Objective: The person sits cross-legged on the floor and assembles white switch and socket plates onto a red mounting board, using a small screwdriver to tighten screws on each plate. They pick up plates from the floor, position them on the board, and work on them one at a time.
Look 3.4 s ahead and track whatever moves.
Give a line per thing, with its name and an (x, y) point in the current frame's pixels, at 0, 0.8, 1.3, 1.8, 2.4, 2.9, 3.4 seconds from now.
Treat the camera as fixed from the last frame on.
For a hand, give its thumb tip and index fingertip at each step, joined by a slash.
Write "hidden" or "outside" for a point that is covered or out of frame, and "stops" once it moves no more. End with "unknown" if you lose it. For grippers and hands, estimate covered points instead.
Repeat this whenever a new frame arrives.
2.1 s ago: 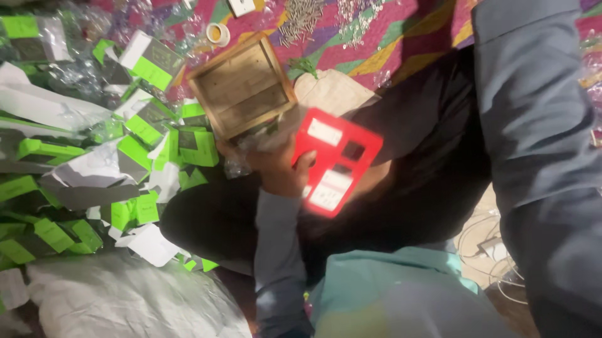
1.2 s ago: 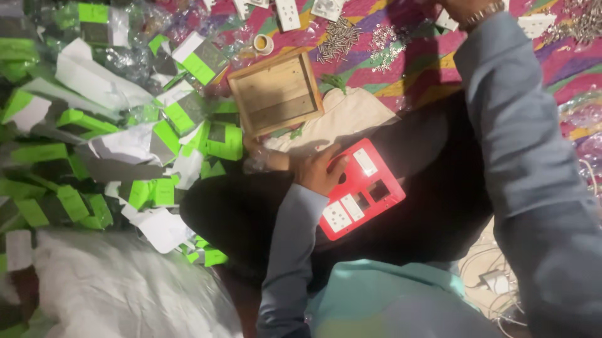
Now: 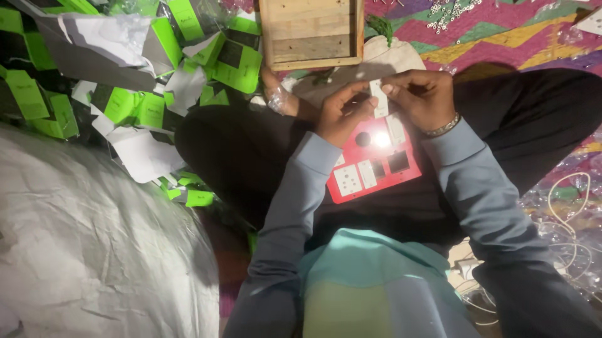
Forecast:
red mounting board: (371, 158) (371, 158) (371, 158) (371, 158) (372, 153) (368, 148) (368, 146)
white switch plate: (379, 98) (372, 94) (347, 83) (363, 90) (413, 162) (381, 174) (381, 170)
left hand: (372, 103)/(372, 87) (370, 101)/(365, 83) (347, 84)/(341, 69) (361, 89)/(358, 74) (379, 127)/(372, 108) (389, 193)/(377, 153) (384, 182)/(372, 157)
right hand: (388, 87)/(386, 84) (382, 86)/(381, 89) (377, 77)/(379, 70) (369, 96)/(364, 81) (414, 168)/(412, 145) (382, 177)/(397, 157) (385, 170)/(390, 162)

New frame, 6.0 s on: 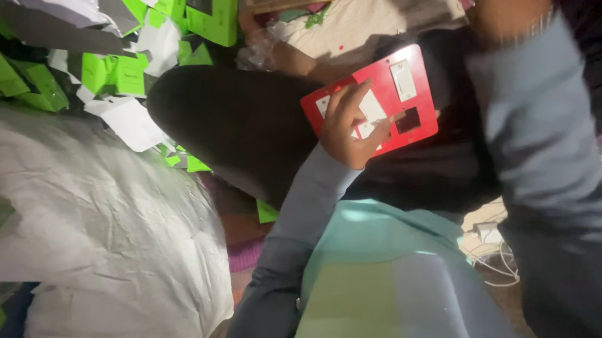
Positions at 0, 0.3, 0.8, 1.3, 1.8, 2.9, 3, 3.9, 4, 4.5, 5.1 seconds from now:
white switch plate: (371, 106) (374, 94) (371, 98) (380, 96) (377, 92) (376, 92) (375, 91) (384, 132) (385, 132) stops
left hand: (387, 125)/(370, 83) (385, 113)/(374, 67) (381, 115)/(377, 67) (388, 116)/(379, 69) (382, 112)/(375, 68) (382, 110)/(374, 67) (382, 112)/(372, 66) (388, 144)/(374, 115) (387, 145)/(372, 118) stops

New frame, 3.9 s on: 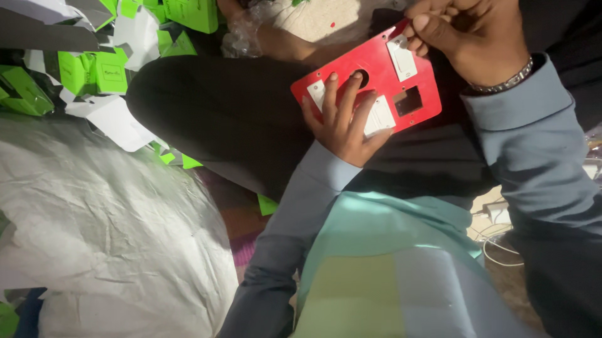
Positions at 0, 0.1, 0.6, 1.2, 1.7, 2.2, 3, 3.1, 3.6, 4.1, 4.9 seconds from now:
red mounting board: (367, 88) (368, 88) (370, 88) (372, 86) (370, 85) (357, 88) (360, 74) (359, 83) (361, 88) (358, 91) (365, 75)
white switch plate: (384, 114) (386, 113) (389, 114) (389, 114) (388, 112) (378, 114) (378, 95) (376, 101) (376, 112) (370, 115) (378, 95)
left hand: (389, 127)/(373, 97) (388, 127)/(371, 100) (389, 128)/(371, 104) (391, 127)/(374, 104) (389, 127)/(372, 101) (382, 133)/(373, 92) (381, 113)/(367, 79) (382, 121)/(367, 84) (369, 98)/(363, 99) (367, 100)/(362, 97) (368, 80)/(365, 80)
right hand: (418, 16)/(417, 20) (419, 15)/(421, 17) (405, 108)/(400, 102) (390, 105)/(392, 97) (386, 104)/(394, 100) (378, 96)/(381, 92) (417, 33)/(425, 15) (430, 21)/(440, 4) outside outside (588, 2)/outside

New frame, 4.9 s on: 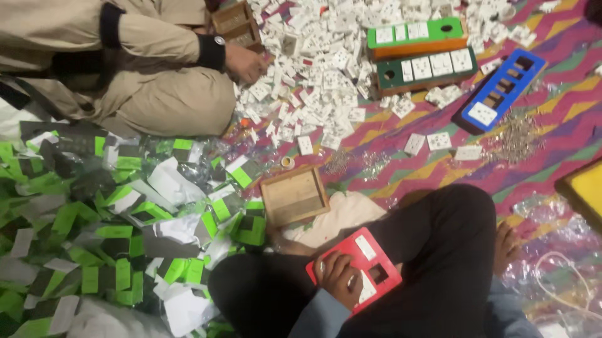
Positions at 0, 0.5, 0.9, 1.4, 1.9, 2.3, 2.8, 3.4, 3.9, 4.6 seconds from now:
red mounting board: (355, 271) (355, 270) (354, 274) (344, 279) (352, 278) (358, 275) (359, 273) (359, 272) (368, 279) (370, 289)
white switch plate: (368, 285) (369, 284) (368, 289) (355, 295) (366, 298) (374, 295) (375, 291) (375, 291) (383, 297) (379, 305)
small screwdriver: hidden hidden hidden (522, 183) (423, 236) (406, 306) (402, 299) (401, 299) (395, 295) (406, 308)
left hand: (358, 275)/(355, 275) (360, 272)/(357, 273) (360, 279)/(356, 279) (348, 281)/(345, 279) (360, 287)/(354, 285) (367, 290)/(364, 286) (368, 283)/(365, 284) (368, 283)/(366, 285) (368, 275)/(357, 254) (366, 293)/(366, 294)
right hand: (472, 222)/(486, 209) (473, 220)/(487, 209) (469, 217)/(483, 207) (517, 186)/(527, 171) (437, 254)/(433, 241) (416, 315)/(409, 300) (407, 306)/(402, 295) (405, 304)/(401, 292) (401, 305)/(394, 291) (415, 319)/(409, 305)

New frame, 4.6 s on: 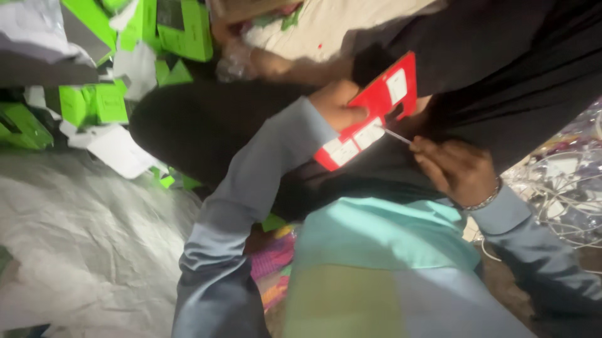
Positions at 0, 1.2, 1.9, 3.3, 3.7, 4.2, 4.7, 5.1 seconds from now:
red mounting board: (368, 111) (358, 105) (363, 98) (330, 52) (337, 54) (341, 57) (347, 59) (347, 58)
white switch plate: (374, 130) (365, 114) (369, 111) (346, 64) (350, 67) (353, 70) stops
small screwdriver: (413, 145) (395, 129) (393, 116) (403, 71) (391, 73) (393, 82) (397, 87) (403, 85)
left hand: (362, 117)/(361, 116) (359, 101)/(364, 97) (366, 95)/(374, 93) (323, 52)/(324, 43) (328, 58)/(336, 41) (337, 60)/(350, 42) (345, 63)/(353, 45) (347, 63)/(355, 46)
right hand: (419, 157)/(417, 143) (393, 133)/(396, 124) (395, 119)/(392, 113) (403, 77)/(405, 65) (392, 78)/(393, 70) (393, 88)/(394, 76) (397, 93)/(397, 79) (402, 91)/(404, 78)

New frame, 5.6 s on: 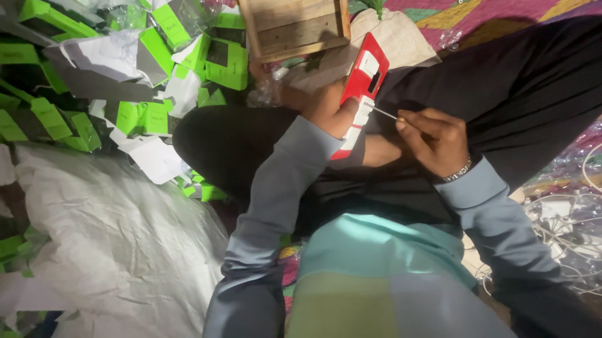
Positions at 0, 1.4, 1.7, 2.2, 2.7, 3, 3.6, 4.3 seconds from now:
small screwdriver: (400, 120) (404, 117) (402, 110) (404, 110) (402, 113) (400, 115) (391, 102) (390, 100)
left hand: (355, 99)/(365, 85) (358, 98)/(365, 90) (358, 97)/(364, 89) (357, 97)/(363, 89) (358, 96)/(365, 86) (357, 99)/(361, 93) (355, 86)/(359, 74) (350, 85)/(357, 76)
right hand: (402, 123)/(402, 114) (400, 123)/(406, 110) (400, 116)/(406, 106) (397, 117)/(403, 109) (396, 120)/(399, 110) (394, 121)/(397, 109) (388, 107)/(388, 99) (388, 105)/(393, 94)

